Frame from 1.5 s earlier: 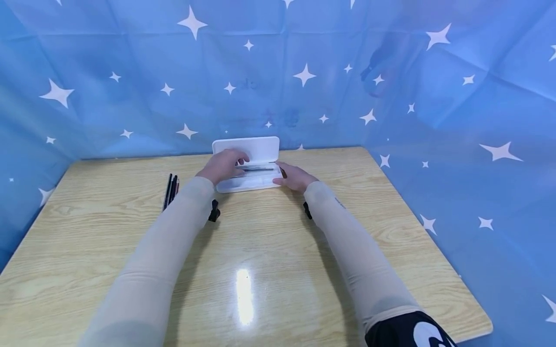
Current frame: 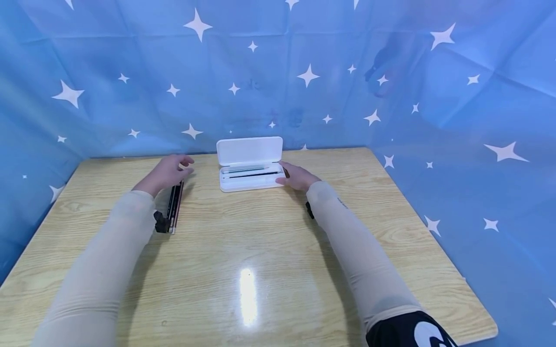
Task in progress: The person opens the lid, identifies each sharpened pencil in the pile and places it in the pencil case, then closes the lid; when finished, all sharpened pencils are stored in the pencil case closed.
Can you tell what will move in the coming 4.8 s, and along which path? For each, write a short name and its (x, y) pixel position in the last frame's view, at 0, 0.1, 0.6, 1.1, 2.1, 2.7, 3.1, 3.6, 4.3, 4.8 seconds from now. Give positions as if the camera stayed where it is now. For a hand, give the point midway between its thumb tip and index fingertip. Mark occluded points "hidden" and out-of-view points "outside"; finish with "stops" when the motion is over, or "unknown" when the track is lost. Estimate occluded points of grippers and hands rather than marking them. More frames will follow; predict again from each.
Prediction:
red sharpened pencil: (178, 208) (178, 208) (184, 205) (199, 208) (201, 206) (200, 205) (196, 199) (195, 193) (195, 177) (194, 167)
left hand: (200, 165) (201, 167) (208, 171) (210, 176) (214, 198) (213, 196) (212, 189) (211, 181) (206, 166) (202, 156)

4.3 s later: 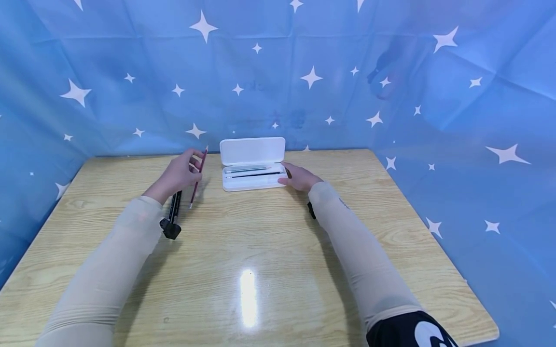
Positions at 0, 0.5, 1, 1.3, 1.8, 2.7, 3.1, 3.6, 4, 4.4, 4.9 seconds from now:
red sharpened pencil: (199, 176) (198, 167) (195, 155) (196, 152) (205, 149) (221, 148) (225, 150) (227, 151) (236, 153) (245, 157) (254, 164)
left hand: (209, 166) (205, 155) (201, 147) (202, 144) (212, 142) (228, 140) (232, 142) (234, 145) (246, 147) (256, 155) (262, 165)

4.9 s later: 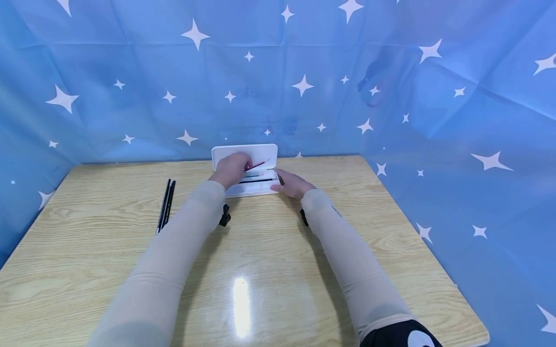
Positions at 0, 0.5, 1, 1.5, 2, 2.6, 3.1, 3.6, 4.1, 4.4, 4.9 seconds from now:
left hand: (254, 171) (252, 169) (224, 144) (225, 150) (225, 154) (226, 156) (227, 157) (227, 160) (228, 168) (228, 172) (228, 178)
right hand: (277, 177) (277, 176) (278, 176) (278, 176) (279, 176) (286, 152) (284, 157) (280, 159) (280, 166) (279, 169) (279, 173)

